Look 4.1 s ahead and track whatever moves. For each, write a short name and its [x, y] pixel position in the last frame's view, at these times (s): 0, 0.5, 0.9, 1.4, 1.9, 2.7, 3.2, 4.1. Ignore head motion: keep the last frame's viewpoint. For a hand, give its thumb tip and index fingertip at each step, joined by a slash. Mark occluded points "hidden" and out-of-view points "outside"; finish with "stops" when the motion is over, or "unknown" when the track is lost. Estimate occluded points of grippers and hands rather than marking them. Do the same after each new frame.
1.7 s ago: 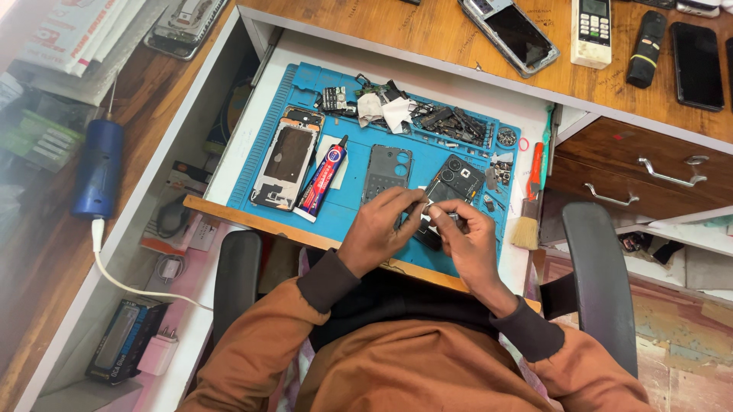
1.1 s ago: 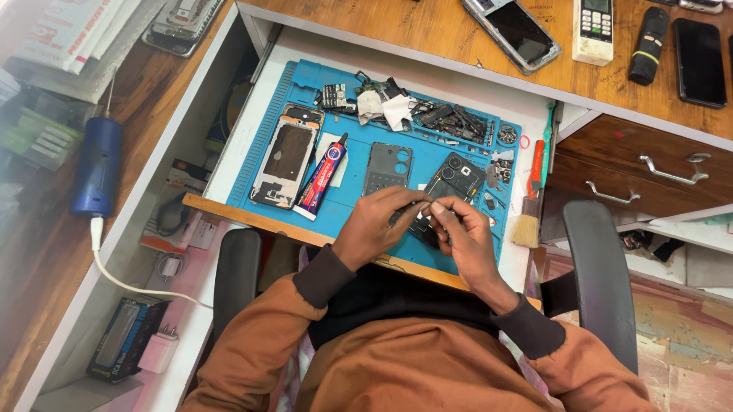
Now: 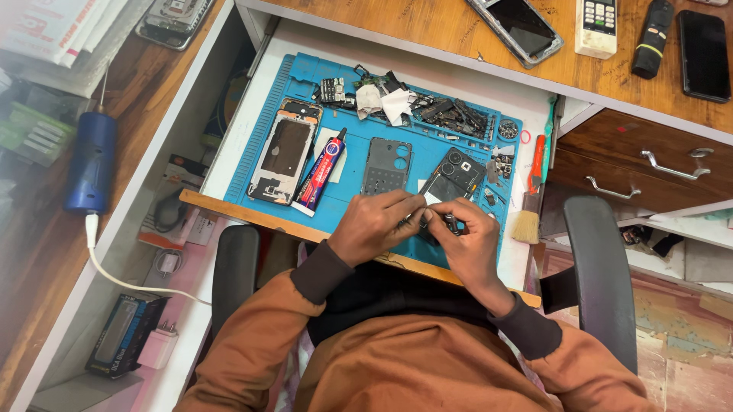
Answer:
silver precision screwdriver: [451, 223] [455, 220] [456, 220] [451, 226] [446, 224] [456, 201] [434, 195] [425, 200]
left hand: [422, 216]/[421, 202] [426, 215]/[429, 197] [425, 207]/[426, 188] [422, 197]/[408, 194] [423, 209]/[426, 196] [379, 183]/[380, 175] [390, 212]/[388, 201] [398, 229]/[400, 218]
right hand: [428, 213]/[428, 210] [434, 213]/[433, 215] [434, 215]/[434, 217] [446, 207]/[432, 213] [437, 209]/[428, 214] [463, 188]/[469, 158] [432, 187]/[429, 161] [417, 197]/[413, 178]

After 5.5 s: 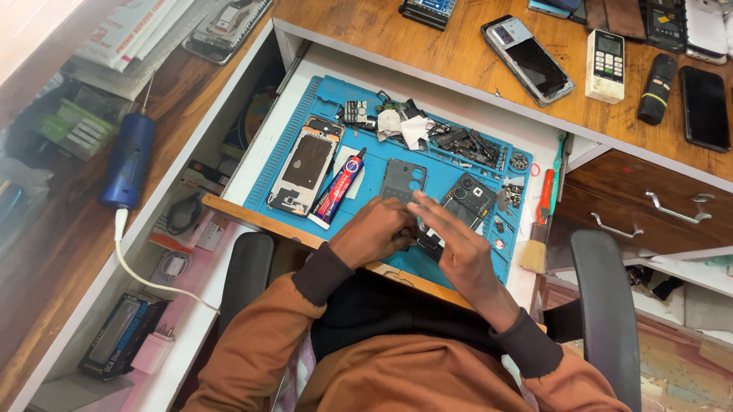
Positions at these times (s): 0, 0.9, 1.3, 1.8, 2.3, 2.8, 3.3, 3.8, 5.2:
silver precision screwdriver: [419, 222] [423, 229] [426, 230] [427, 231] [426, 230] [429, 227] [432, 224] [431, 224] [457, 224]
right hand: [450, 232]/[413, 202] [439, 234]/[421, 216] [425, 242]/[422, 216] [455, 234]/[426, 212] [442, 231]/[426, 209] [454, 229]/[434, 203] [436, 229]/[438, 196] [438, 227]/[433, 200] [446, 227]/[444, 221]

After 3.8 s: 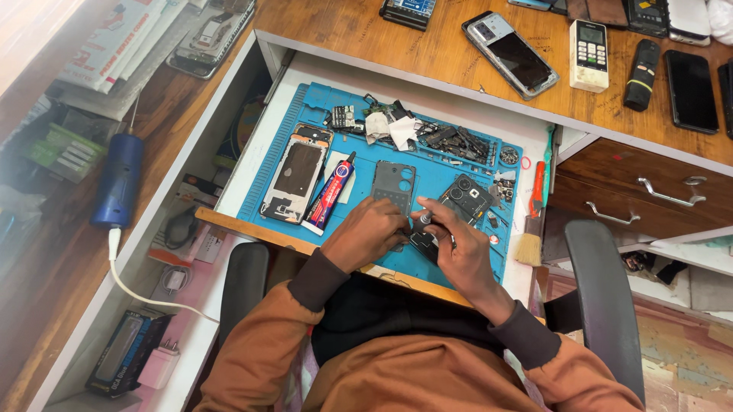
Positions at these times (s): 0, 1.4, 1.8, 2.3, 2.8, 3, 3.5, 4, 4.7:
black smartphone with back cover removed: [454, 215] [454, 215] [454, 215] [454, 215] [454, 215] [454, 215] [465, 215] [464, 211] [456, 189]
silver precision screwdriver: [421, 222] [450, 219] [460, 214] [468, 211] [498, 231] [497, 237] [532, 235] [520, 230] [528, 230]
left hand: [405, 243]/[404, 231] [410, 239]/[407, 233] [408, 234]/[408, 228] [412, 230]/[408, 221] [385, 215]/[383, 211] [385, 212]/[381, 206] [452, 264]/[454, 237] [460, 243]/[448, 205] [446, 190]/[448, 181]
right hand: [429, 225]/[421, 198] [438, 224]/[435, 218] [445, 217]/[442, 212] [452, 212]/[447, 207] [480, 218]/[490, 240] [477, 224]/[498, 252] [518, 219]/[527, 241] [511, 204]/[533, 219] [495, 205]/[505, 198]

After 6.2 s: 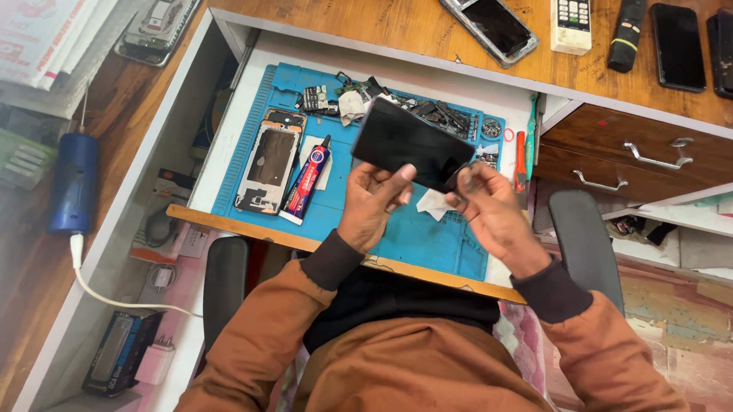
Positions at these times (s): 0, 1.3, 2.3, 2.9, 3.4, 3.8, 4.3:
black smartphone with back cover removed: [412, 145] [376, 168] stops
small SIM tray: [458, 179] [415, 205] stops
left hand: [410, 171]/[405, 165] [390, 156]/[384, 148] [400, 164]/[379, 143] [393, 158]/[387, 149] [400, 166]/[379, 143] [394, 164]/[381, 148] [395, 161]/[385, 146]
right hand: [464, 177]/[468, 178] [428, 208]/[422, 198] [421, 219]/[418, 210] [424, 221]/[420, 213] [420, 226]/[419, 219] [420, 220]/[414, 216] [426, 218]/[421, 210]

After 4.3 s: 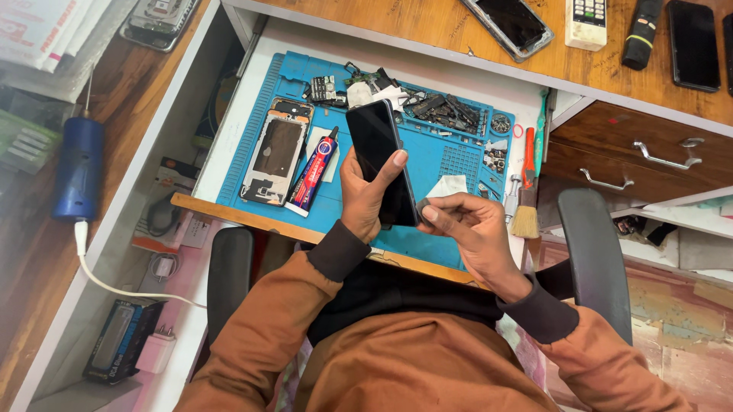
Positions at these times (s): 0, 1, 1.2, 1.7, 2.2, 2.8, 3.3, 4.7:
black smartphone with back cover removed: [383, 162] [380, 162] [380, 163] [381, 170] [368, 157] [358, 155] [364, 159] [357, 156]
left hand: [403, 155]/[393, 139] [407, 156]/[388, 141] [409, 160]/[388, 141] [406, 161]/[387, 145] [395, 143]/[381, 132] [381, 141]/[364, 131] [390, 148]/[374, 138] [382, 144]/[365, 131]
right hand: [433, 214]/[427, 205] [431, 215]/[430, 206] [430, 213]/[434, 206] [429, 209]/[437, 206] [427, 190]/[424, 180] [392, 194]/[387, 181] [395, 202]/[392, 191] [397, 193]/[389, 184]

